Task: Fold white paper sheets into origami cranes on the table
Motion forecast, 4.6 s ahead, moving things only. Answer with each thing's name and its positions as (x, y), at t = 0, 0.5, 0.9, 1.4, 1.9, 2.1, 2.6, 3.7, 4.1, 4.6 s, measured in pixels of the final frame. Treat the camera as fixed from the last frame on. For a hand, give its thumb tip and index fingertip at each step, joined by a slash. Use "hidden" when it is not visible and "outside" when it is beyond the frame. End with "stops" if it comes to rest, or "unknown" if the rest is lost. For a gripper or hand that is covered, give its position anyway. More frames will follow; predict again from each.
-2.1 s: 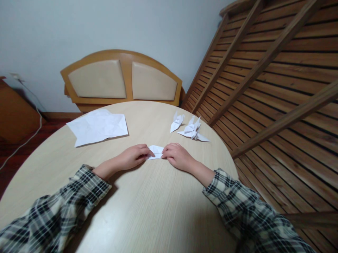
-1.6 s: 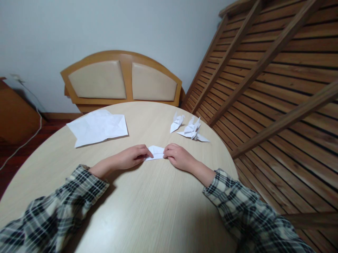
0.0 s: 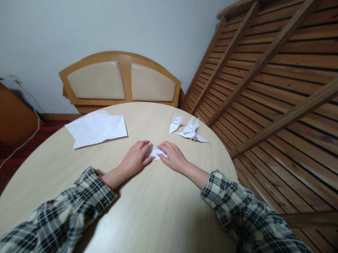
partly folded white paper crane: (156, 153) (156, 155) (157, 154) (157, 155) (155, 155) (155, 155) (156, 146) (150, 130) (152, 126) (152, 134)
left hand: (154, 157)/(154, 146) (154, 157)/(156, 155) (150, 159)/(155, 154) (151, 159)/(155, 153) (154, 161)/(153, 151) (154, 160)/(154, 150) (153, 153)/(152, 144) (152, 137)/(149, 134) (152, 133)/(150, 128) (149, 131)/(149, 133)

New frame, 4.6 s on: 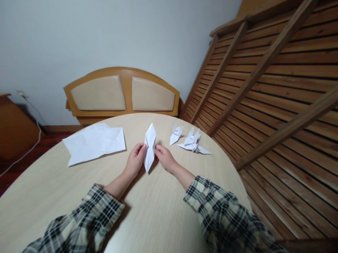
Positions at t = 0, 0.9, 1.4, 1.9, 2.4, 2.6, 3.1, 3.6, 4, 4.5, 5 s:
left hand: (147, 145)/(148, 147) (150, 149)/(147, 156) (151, 152)/(152, 155) (149, 152)/(155, 151) (153, 150)/(154, 150) (152, 150)/(154, 150) (151, 151)/(153, 151) (151, 153)/(147, 161) (152, 151)/(150, 161) (153, 152)/(149, 161) (152, 151)/(151, 159)
right hand: (151, 148)/(153, 154) (152, 149)/(155, 153) (153, 153)/(156, 156) (155, 151)/(157, 154) (156, 149)/(157, 152) (156, 150)/(157, 153) (154, 151)/(156, 154) (152, 153)/(156, 156) (151, 154)/(154, 157) (153, 150)/(154, 156) (148, 155)/(150, 154)

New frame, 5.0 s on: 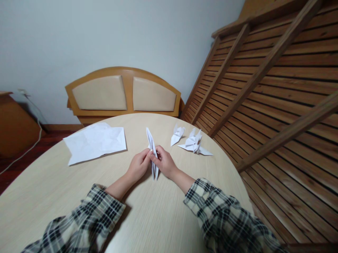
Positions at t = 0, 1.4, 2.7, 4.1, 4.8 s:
left hand: (153, 152)/(152, 160) (149, 148)/(148, 158) (152, 150)/(150, 154) (151, 152)/(150, 148) (152, 151)/(147, 148)
right hand: (149, 155)/(151, 155) (153, 150)/(153, 152) (154, 149)/(154, 148) (151, 152)/(152, 150) (153, 153)/(152, 150)

